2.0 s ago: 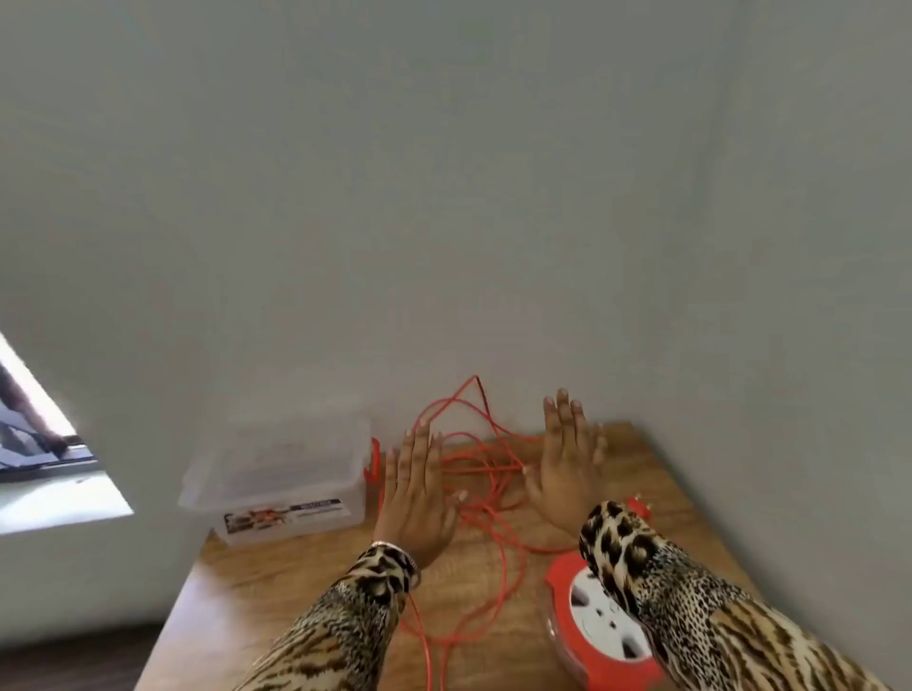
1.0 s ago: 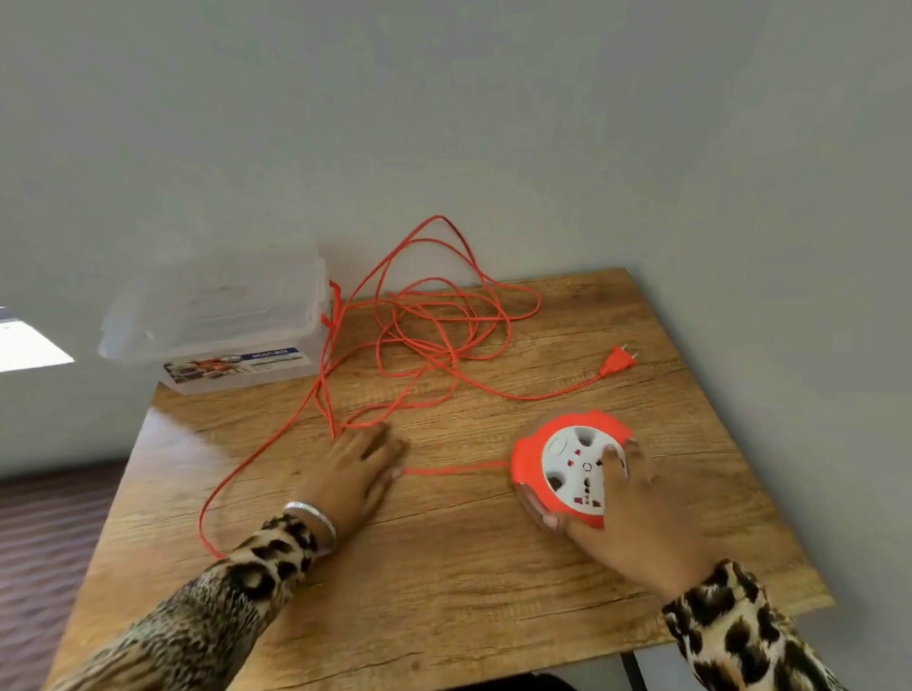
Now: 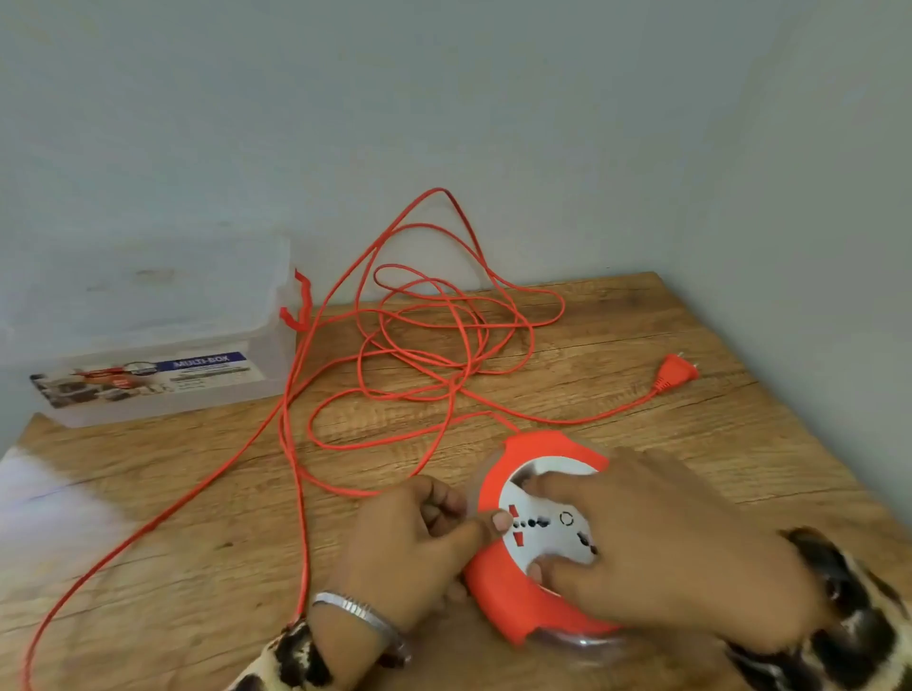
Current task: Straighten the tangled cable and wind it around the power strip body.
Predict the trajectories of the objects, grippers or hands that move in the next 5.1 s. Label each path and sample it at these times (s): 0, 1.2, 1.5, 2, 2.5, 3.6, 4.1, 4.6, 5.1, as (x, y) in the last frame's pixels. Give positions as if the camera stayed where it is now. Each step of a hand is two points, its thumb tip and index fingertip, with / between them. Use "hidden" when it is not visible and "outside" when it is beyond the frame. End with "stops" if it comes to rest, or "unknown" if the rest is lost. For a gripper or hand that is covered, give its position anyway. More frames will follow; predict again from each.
round red and white power strip reel: (556, 534) (516, 616) (502, 599) (502, 598) (514, 584) (500, 581) (496, 563) (486, 574) (492, 581)
left hand: (507, 519)/(464, 513) (471, 538)/(448, 470) (455, 517)/(447, 457) (467, 523)/(448, 461) (469, 530)/(449, 464) (468, 523)/(440, 470) (465, 520)/(436, 466) (437, 511)/(426, 437) (442, 509)/(422, 459)
right hand: (536, 563)/(497, 461) (523, 540)/(504, 536) (588, 540)/(491, 508) (479, 528)/(507, 411) (508, 504)/(472, 501) (471, 502)/(517, 397) (495, 473)/(474, 488) (556, 502)/(448, 488) (450, 517)/(490, 411)

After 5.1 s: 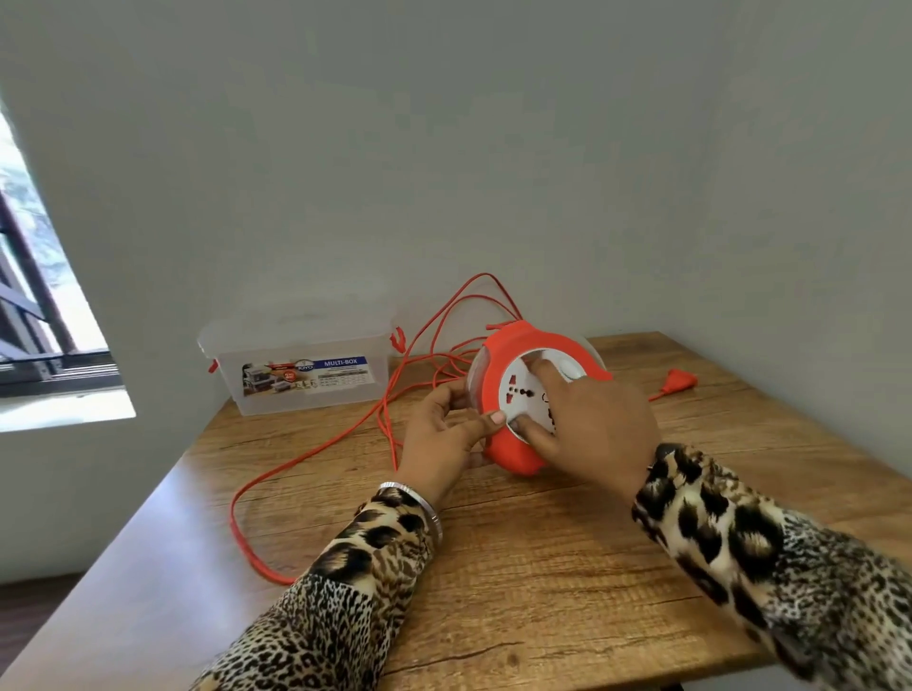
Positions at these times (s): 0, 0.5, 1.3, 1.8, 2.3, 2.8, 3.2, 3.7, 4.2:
round red and white power strip reel: (539, 395) (585, 412) (572, 390) (556, 401) (552, 415) (558, 412) (557, 410) (562, 417) (556, 411)
long red cable with plug: (422, 375) (422, 375) (422, 375) (422, 375) (407, 371) (403, 387) (407, 397) (411, 395) (402, 396)
left hand: (505, 419)/(490, 389) (548, 441)/(531, 396) (540, 427)/(530, 398) (507, 399)/(479, 356) (507, 401)/(452, 335) (521, 405)/(485, 367) (509, 406)/(495, 389) (514, 414)/(509, 385) (518, 408)/(510, 377)
right hand: (511, 410)/(532, 349) (567, 427)/(581, 363) (573, 385)/(573, 391) (603, 430)/(582, 400) (593, 422)/(524, 405) (550, 384)/(575, 369) (559, 422)/(564, 421) (613, 415)/(543, 429) (568, 432)/(533, 380)

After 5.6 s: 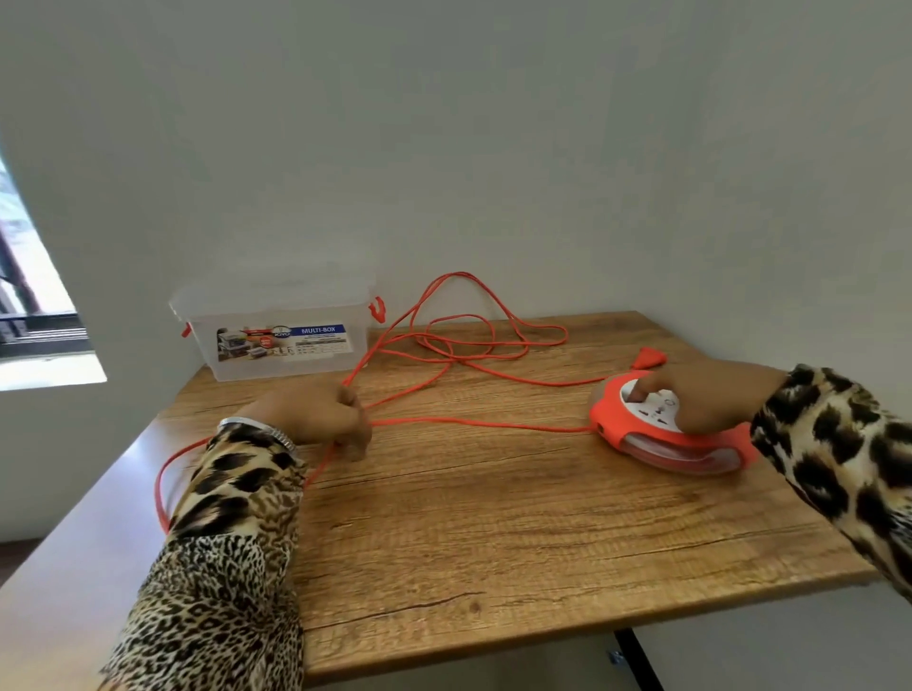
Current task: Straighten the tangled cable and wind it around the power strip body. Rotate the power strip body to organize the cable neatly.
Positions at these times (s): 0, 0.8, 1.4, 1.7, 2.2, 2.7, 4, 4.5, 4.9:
round red and white power strip reel: (670, 423) (541, 432) (646, 408) stops
long red cable with plug: (399, 373) (386, 369) (411, 373) (374, 345) (403, 325) (422, 321) (372, 377) (341, 402) (354, 409)
left hand: (370, 440)/(361, 433) (474, 417)/(479, 407) (419, 373)/(396, 413) (323, 360)/(315, 383) (378, 233)/(382, 244) (355, 380)/(359, 381) (295, 424)/(286, 422) (135, 393)/(145, 415) (243, 455)/(249, 446)
right hand: (680, 409)/(621, 396) (559, 409)/(508, 391) (415, 425)/(405, 388) (492, 291)/(472, 300) (366, 340)/(366, 345) (492, 199)/(485, 209) (467, 318)/(445, 317) (475, 402)/(457, 405) (412, 433)/(383, 428)

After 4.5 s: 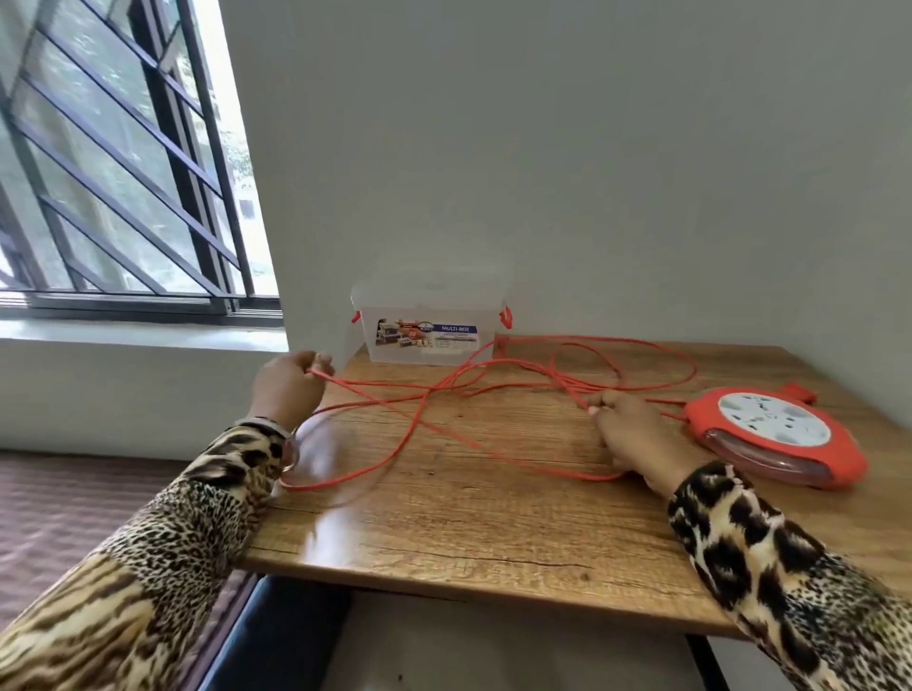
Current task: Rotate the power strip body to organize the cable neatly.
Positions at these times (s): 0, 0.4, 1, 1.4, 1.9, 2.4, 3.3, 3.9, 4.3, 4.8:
round red and white power strip reel: (774, 433) (774, 433) (774, 433) (774, 433) (774, 433) (771, 427) (605, 361) (606, 363) (623, 357) (628, 355)
long red cable with plug: (470, 392) (479, 399) (446, 402) (491, 398) (448, 359) stops
left hand: (329, 359)/(331, 377) (394, 420)/(400, 413) (348, 415)/(351, 403) (394, 353)/(424, 340) (657, 421)/(658, 417) (699, 410)/(703, 406) (563, 346)/(569, 332) (573, 360)/(576, 323) (587, 359)/(589, 321) (584, 362)/(576, 333)
right hand: (594, 408)/(576, 408) (533, 426)/(508, 417) (499, 420)/(492, 417) (582, 409)/(578, 406) (701, 391)/(707, 366) (707, 394)/(779, 397) (609, 393)/(582, 384) (619, 385)/(588, 349) (597, 364)/(628, 332) (622, 374)/(638, 361)

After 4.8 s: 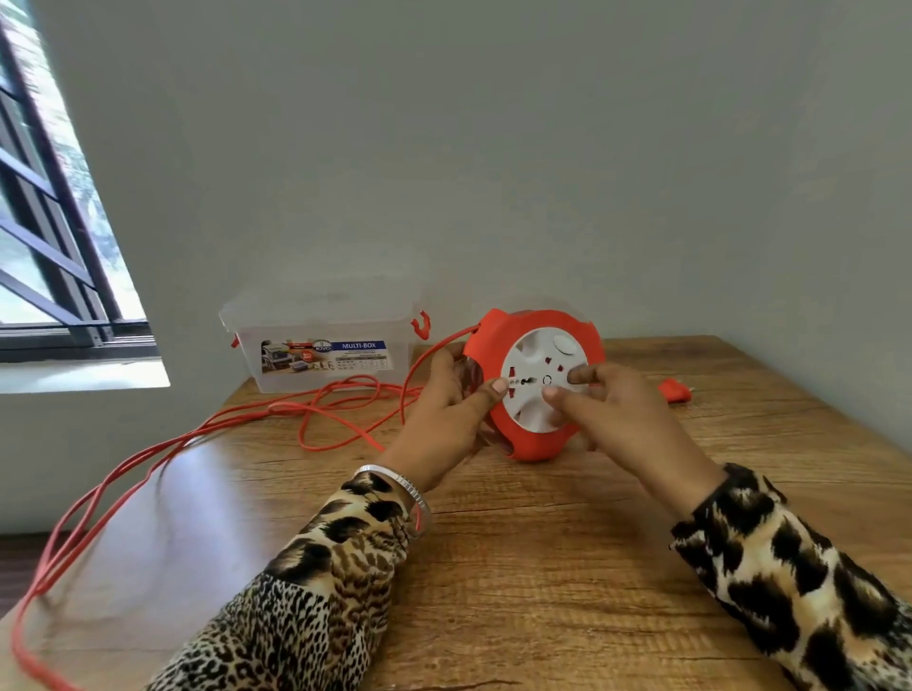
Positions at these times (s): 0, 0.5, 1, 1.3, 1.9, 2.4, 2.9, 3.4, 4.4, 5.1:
round red and white power strip reel: (536, 380) (542, 385) (551, 378) (551, 376) (540, 376) (544, 369) (552, 370) (552, 374) (558, 371) (539, 374)
left hand: (501, 379)/(491, 344) (502, 383)/(498, 324) (520, 380)/(511, 316) (526, 380)/(514, 314) (500, 374)/(492, 323) (504, 387)/(490, 325) (509, 389)/(504, 332) (498, 383)/(494, 343) (512, 383)/(501, 326) (488, 376)/(478, 323)
right hand: (547, 391)/(566, 371) (574, 419)/(523, 405) (529, 389)/(559, 326) (539, 386)/(555, 376) (584, 414)/(524, 388) (561, 401)/(528, 353) (533, 395)/(573, 352) (552, 403)/(571, 385) (538, 386)/(575, 340) (581, 398)/(550, 387)

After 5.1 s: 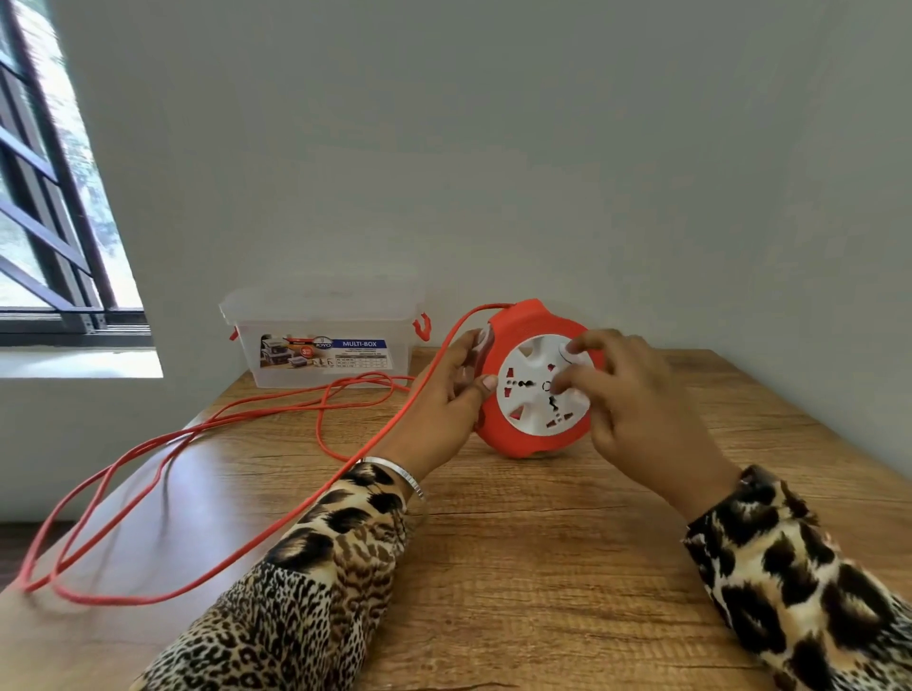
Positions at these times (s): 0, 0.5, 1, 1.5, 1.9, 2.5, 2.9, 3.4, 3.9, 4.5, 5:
round red and white power strip reel: (540, 380) (537, 381) (546, 381) (538, 380) (540, 386) (557, 383) (547, 382) (523, 390) (530, 386) (565, 381) (584, 399)
long red cable with plug: (299, 409) (299, 409) (299, 409) (299, 409) (299, 409) (299, 409) (299, 409) (299, 409) (299, 409) (299, 409) (439, 412)
left hand: (491, 379)/(482, 327) (495, 375)/(489, 330) (502, 388)/(491, 343) (489, 380)/(476, 333) (488, 376)/(479, 323) (516, 391)/(507, 337) (508, 387)/(493, 337) (475, 365)/(473, 318) (493, 370)/(485, 318) (545, 392)/(520, 332) (475, 415)/(466, 404)
right hand: (583, 405)/(552, 393) (557, 416)/(515, 369) (522, 403)/(565, 346) (566, 397)/(567, 375) (573, 439)/(516, 411) (532, 396)/(566, 346) (534, 407)/(571, 371) (564, 433)/(515, 416) (544, 417)/(509, 367) (548, 383)/(580, 352) (577, 407)/(592, 352)

